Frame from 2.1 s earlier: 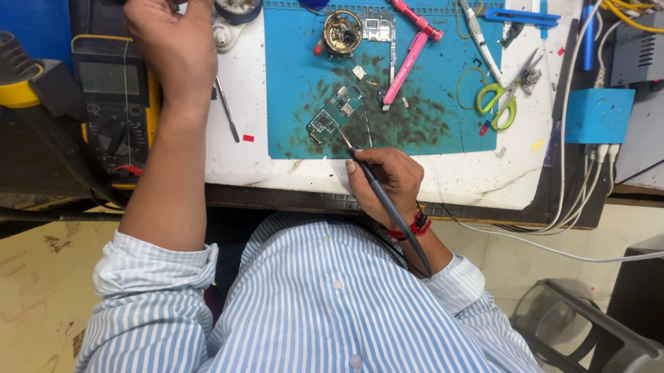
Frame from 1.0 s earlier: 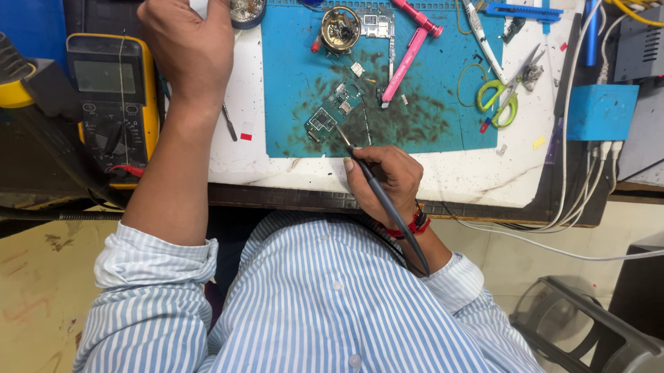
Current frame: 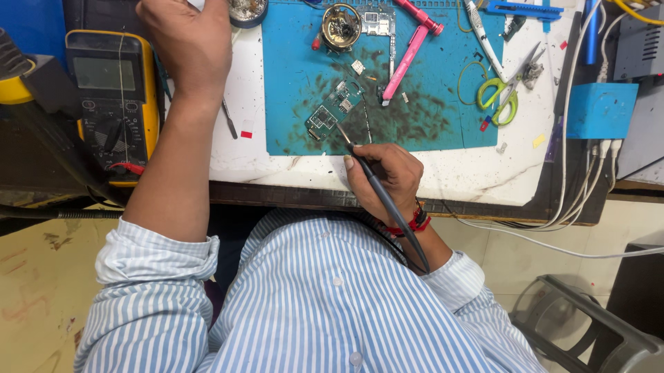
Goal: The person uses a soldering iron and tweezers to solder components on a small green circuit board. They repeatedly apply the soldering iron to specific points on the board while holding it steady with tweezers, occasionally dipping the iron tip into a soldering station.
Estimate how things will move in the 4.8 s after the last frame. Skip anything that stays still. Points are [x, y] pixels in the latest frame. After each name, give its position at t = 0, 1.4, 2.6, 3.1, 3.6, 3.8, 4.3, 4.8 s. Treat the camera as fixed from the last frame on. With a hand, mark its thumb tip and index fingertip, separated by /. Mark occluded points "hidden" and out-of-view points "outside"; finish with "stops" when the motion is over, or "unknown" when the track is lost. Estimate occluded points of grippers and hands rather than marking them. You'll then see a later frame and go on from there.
left hand: outside/[204, 20] [321, 122]/[315, 119] stops

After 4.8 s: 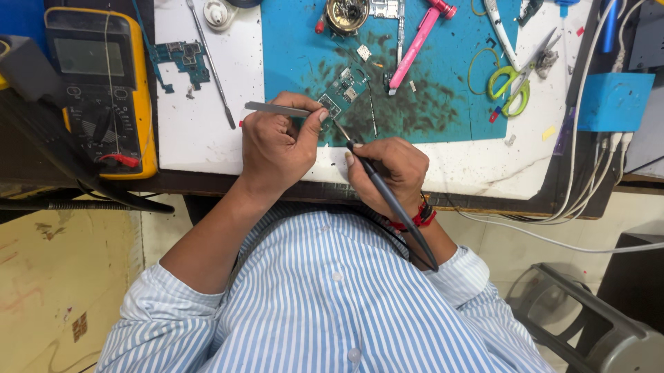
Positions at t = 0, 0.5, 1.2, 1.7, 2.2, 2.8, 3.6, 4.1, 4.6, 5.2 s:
black soldering iron: [383, 188] [384, 187] [384, 185] [383, 188] [383, 187] [387, 185] [399, 174] stops
right hand: [353, 154]/[361, 148] [355, 152]/[363, 146] [354, 149]/[363, 144] [354, 152]/[365, 147] [355, 151]/[363, 144] [357, 150]/[366, 143] [363, 143]/[370, 137] stops

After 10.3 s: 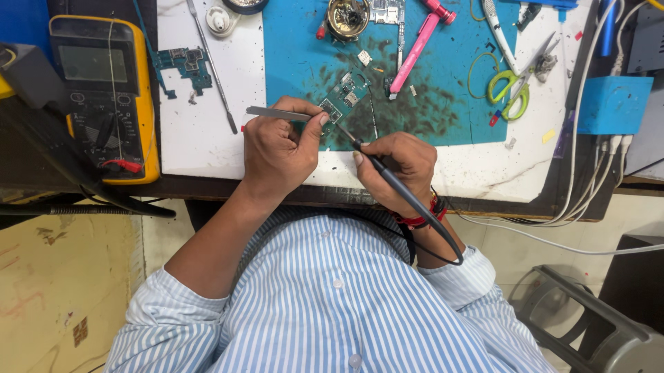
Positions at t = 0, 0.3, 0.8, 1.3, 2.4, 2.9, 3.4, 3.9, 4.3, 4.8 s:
black soldering iron: [394, 183] [393, 183] [391, 184] [390, 185] [389, 183] [389, 184] [395, 175] [374, 167] [395, 180] [374, 162]
metal tweezers: [285, 114] [286, 115] [284, 114] [284, 115] [283, 114] [284, 114] [260, 113] [289, 134] [289, 132] [282, 128]
small green circuit board: [337, 103] [338, 103] [338, 102] [337, 103] [337, 102] [338, 104] [335, 105] [325, 107] [329, 107] [313, 109]
left hand: [324, 114]/[317, 116] [324, 115]/[317, 115] [321, 113]/[315, 116] [322, 114]/[315, 116] [320, 112]/[313, 115] [322, 112]/[313, 115] [305, 111]/[301, 116] [321, 146]/[320, 153] [326, 128]/[322, 114] [320, 118]/[316, 110]
right hand: [358, 155]/[368, 150] [360, 153]/[369, 148] [356, 156]/[364, 152] [356, 157]/[364, 151] [355, 155]/[363, 149] [355, 157]/[363, 151] [366, 140]/[369, 126] [361, 132]/[352, 110] [370, 138]/[379, 119] [346, 136]/[370, 105]

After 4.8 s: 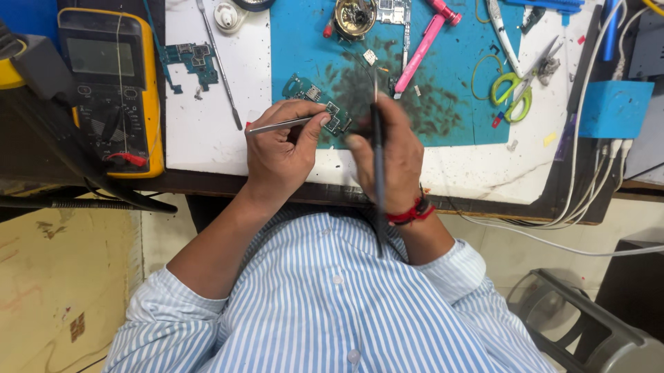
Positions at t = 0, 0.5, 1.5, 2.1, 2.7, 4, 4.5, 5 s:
black soldering iron: [379, 161] [393, 176] stops
right hand: [352, 134]/[376, 104] [355, 141]/[364, 134] stops

